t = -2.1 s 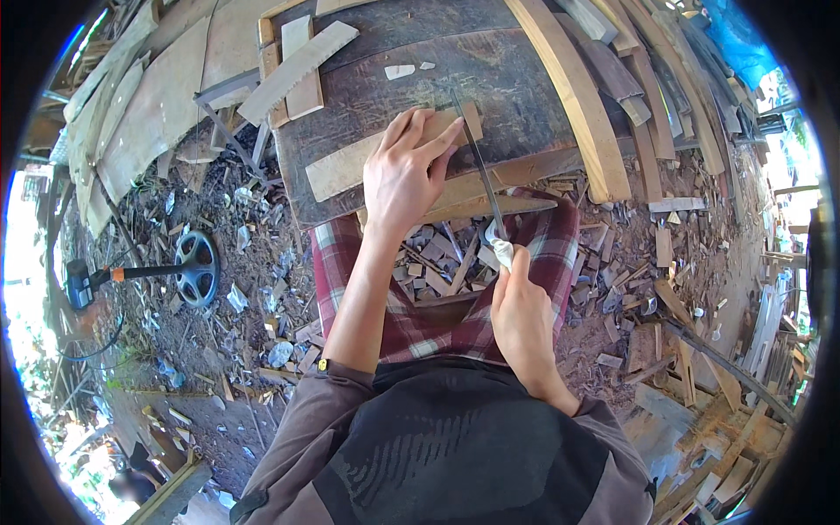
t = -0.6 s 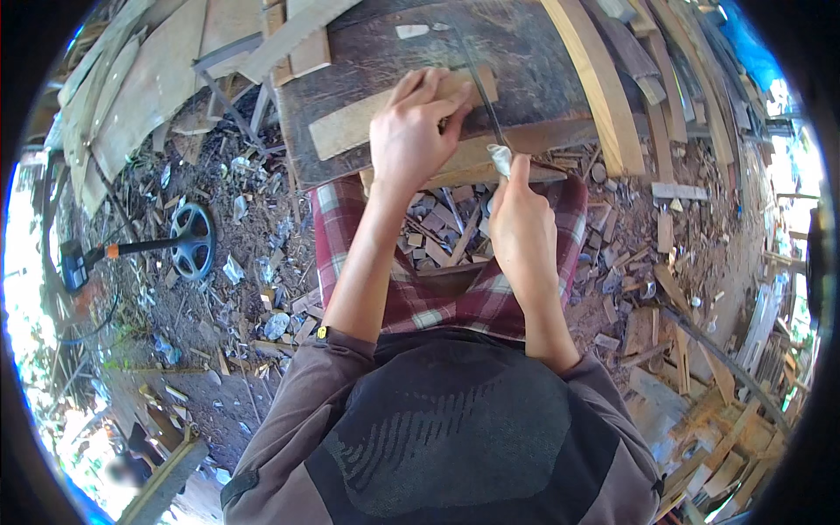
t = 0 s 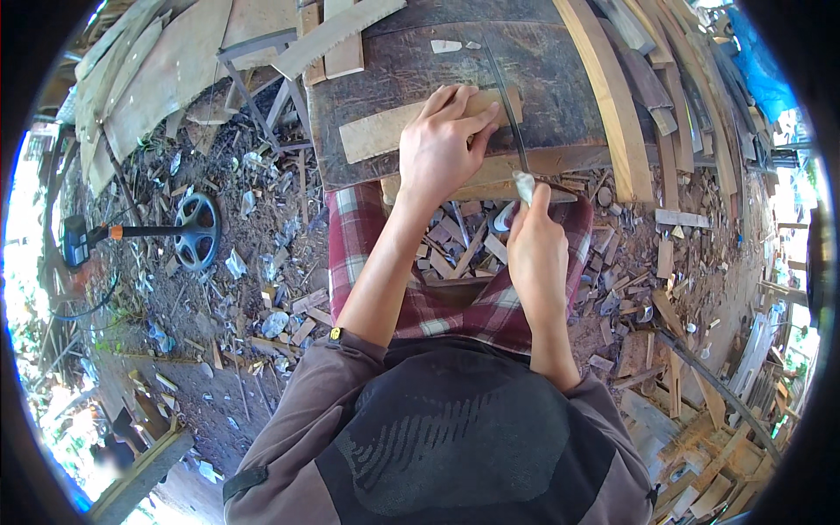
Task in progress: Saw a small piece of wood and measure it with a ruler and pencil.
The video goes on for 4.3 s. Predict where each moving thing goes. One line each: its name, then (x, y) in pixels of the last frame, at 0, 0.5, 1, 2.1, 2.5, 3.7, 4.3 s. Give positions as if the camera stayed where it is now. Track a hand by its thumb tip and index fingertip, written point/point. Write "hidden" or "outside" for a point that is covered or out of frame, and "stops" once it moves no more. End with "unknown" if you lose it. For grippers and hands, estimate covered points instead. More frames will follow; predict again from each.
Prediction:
hand saw with white wrapped handle: (513, 129) (519, 130) (520, 134) (547, 141) (541, 146) (519, 86) (518, 85)
short flat wooden slat: (429, 122) (434, 122) (434, 122) (430, 117) (435, 108) stops
left hand: (491, 126)/(495, 110) (491, 127)/(496, 111) (492, 126)/(497, 109) (491, 116)/(468, 84) (487, 107)/(491, 89) (490, 96)/(491, 77) (482, 96)/(490, 79)
right hand: (523, 214)/(536, 204) (526, 218)/(537, 208) (527, 218)/(539, 209) (540, 226)/(545, 212) (534, 225)/(545, 215) (517, 167)/(528, 162) (514, 162)/(525, 161)

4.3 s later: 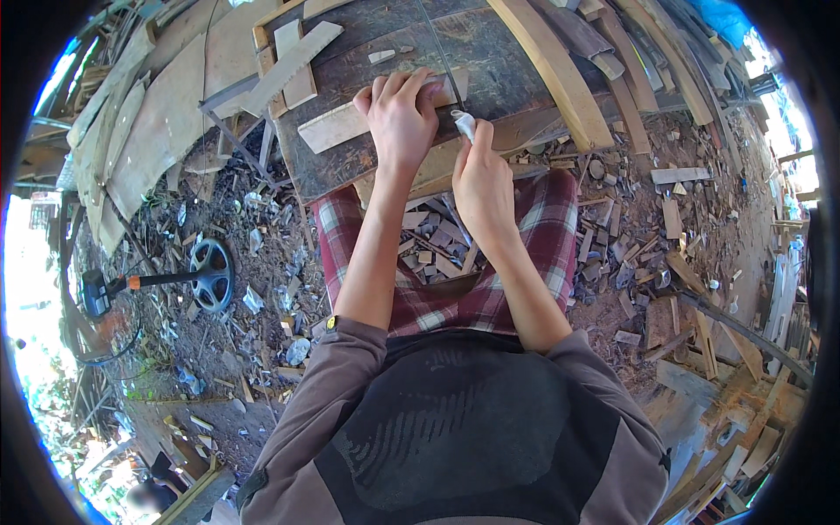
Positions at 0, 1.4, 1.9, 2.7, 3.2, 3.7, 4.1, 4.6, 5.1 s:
hand saw with white wrapped handle: (449, 72) (461, 103) (456, 85) (460, 81) (465, 92) (464, 92) (454, 83) (456, 71) (468, 89)
right hand: (464, 143)/(475, 140) (480, 183)/(490, 176) (471, 150)/(479, 146) (472, 146)/(483, 143) (485, 168)/(494, 165) (483, 171)/(491, 161) (471, 153)/(479, 146) (468, 144)/(476, 137) (504, 150)/(516, 156)

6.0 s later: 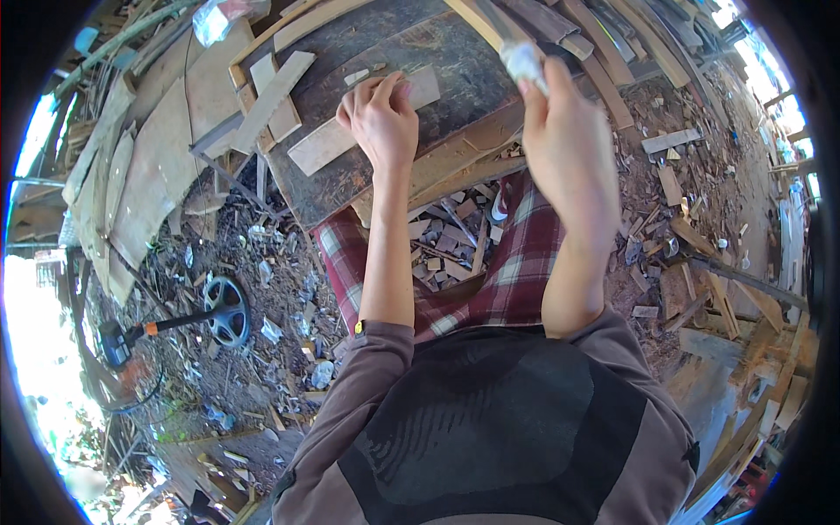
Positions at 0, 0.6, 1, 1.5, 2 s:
hand saw with white wrapped handle: (505, 34) (470, 125) (453, 123) (446, 116) (448, 127)
left hand: (404, 88)/(401, 77) (406, 110)/(399, 87) (405, 111)/(406, 93) (406, 112)/(408, 94) (405, 120)/(410, 94)
right hand: (529, 90)/(539, 93) (494, 189)/(499, 169) (479, 184)/(481, 157) (473, 183)/(477, 156) (474, 196)/(479, 169)

